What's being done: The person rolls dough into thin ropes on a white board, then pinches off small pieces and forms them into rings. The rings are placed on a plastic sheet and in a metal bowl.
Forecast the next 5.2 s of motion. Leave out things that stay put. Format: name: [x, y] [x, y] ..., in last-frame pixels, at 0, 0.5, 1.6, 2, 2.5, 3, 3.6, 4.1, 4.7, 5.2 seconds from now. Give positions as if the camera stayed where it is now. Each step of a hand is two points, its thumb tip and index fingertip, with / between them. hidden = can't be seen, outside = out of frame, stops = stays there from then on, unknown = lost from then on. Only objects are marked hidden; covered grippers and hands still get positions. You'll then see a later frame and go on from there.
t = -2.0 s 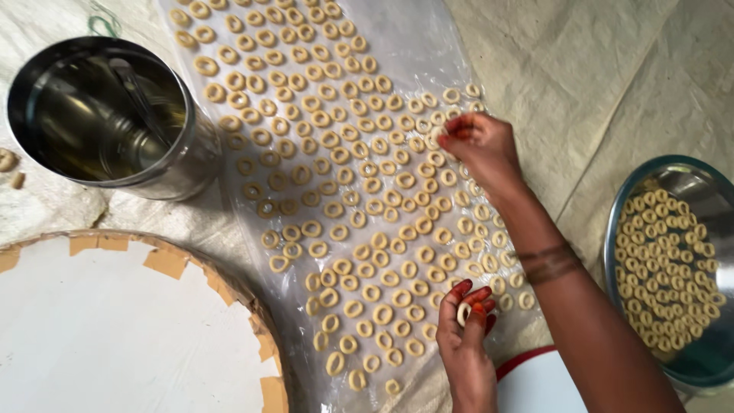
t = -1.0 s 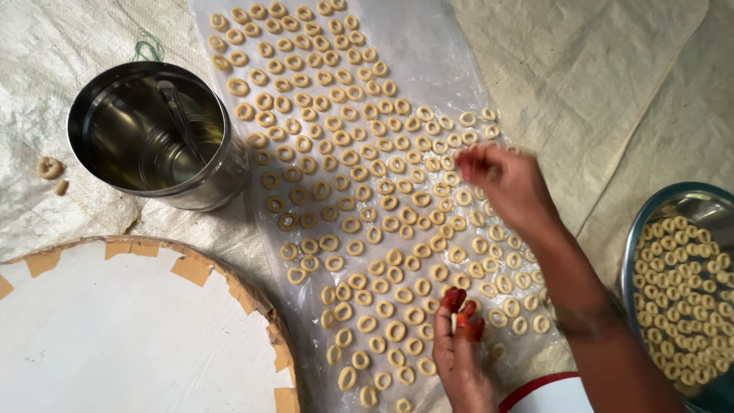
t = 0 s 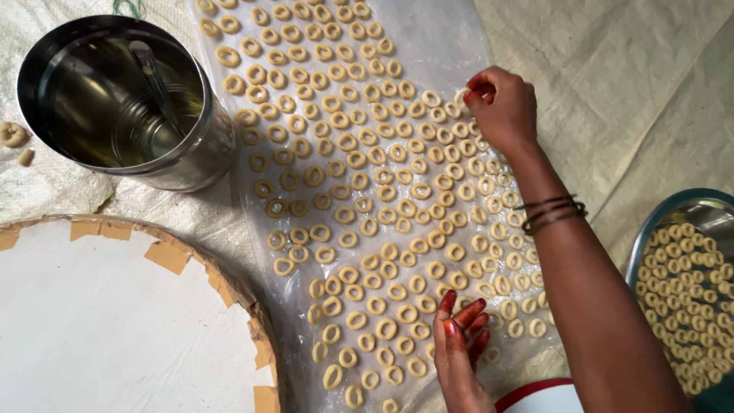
left hand: [445, 319]/[449, 293] [450, 319]/[455, 298] [538, 391]/[529, 350] outside outside outside outside outside outside outside
right hand: [465, 98]/[470, 88] [487, 121]/[485, 99] outside outside outside outside outside outside outside outside

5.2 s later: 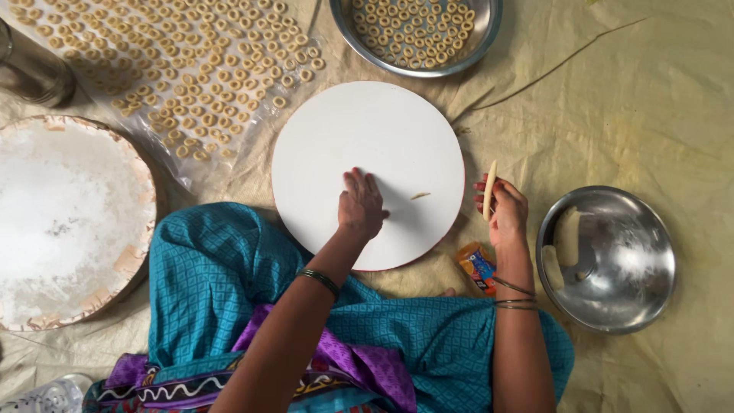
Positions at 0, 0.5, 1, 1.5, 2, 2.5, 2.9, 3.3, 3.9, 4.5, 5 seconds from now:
thin dough rope: [490, 189] [485, 192] [406, 173] [360, 188] [373, 174] [376, 154] [361, 195] [380, 155] [359, 190] [382, 152] [356, 196]
left hand: [388, 217]/[370, 173] [422, 231]/[411, 192] [341, 206]/[315, 166] [342, 205]/[318, 167] [400, 194]/[395, 158] [410, 148]/[403, 114] [373, 226]/[371, 188] [410, 139]/[396, 102] [376, 220]/[364, 179] [403, 129]/[387, 93] [365, 228]/[358, 188]
right hand: [496, 181]/[483, 177] [492, 185]/[480, 179] [417, 184]/[415, 168] [415, 190]/[417, 177] stops

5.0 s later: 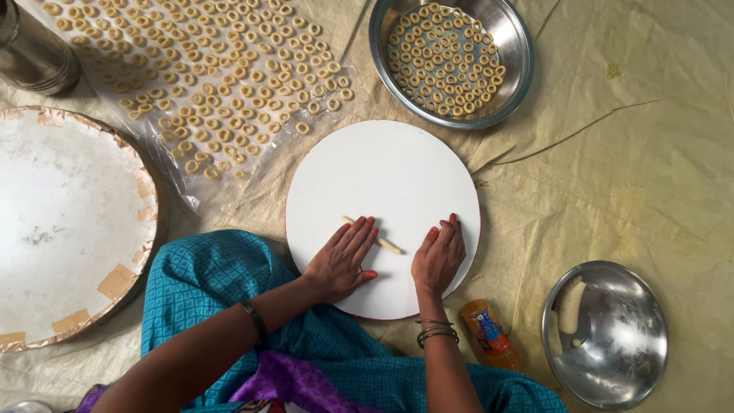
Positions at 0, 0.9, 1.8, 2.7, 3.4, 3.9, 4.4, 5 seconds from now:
thin dough rope: [373, 235] [375, 215] [386, 194] [391, 202] [378, 239] [403, 198] [384, 245] [397, 216]
left hand: [379, 271]/[374, 225] [390, 232]/[385, 191] [444, 195]/[431, 152] [445, 218]/[435, 174] [418, 292]/[414, 243] [465, 196]/[452, 150] [424, 297]/[421, 248] [453, 229]/[438, 184]
right hand: [434, 230]/[441, 223] [432, 229]/[438, 223] [477, 236]/[461, 230] [490, 227]/[473, 221] stops

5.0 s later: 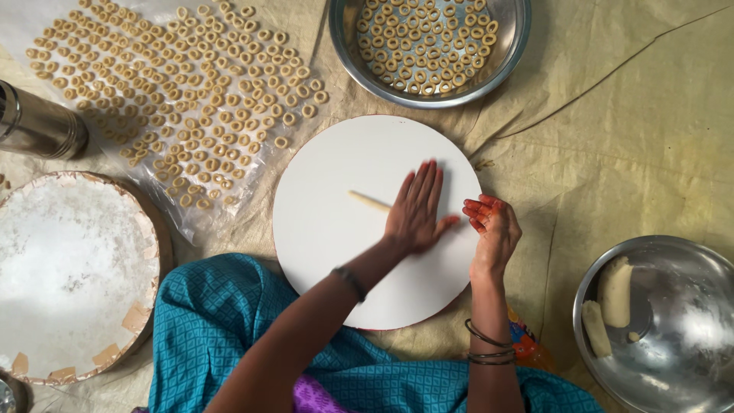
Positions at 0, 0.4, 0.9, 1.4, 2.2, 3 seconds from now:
thin dough rope: [393, 210] [388, 224] [396, 210] [399, 201] [394, 222] [390, 235]
left hand: [458, 216]/[435, 169] [445, 249]/[434, 202] [449, 218]/[428, 172] [454, 210]/[437, 162] [418, 255]/[402, 205] [389, 273]/[374, 223]

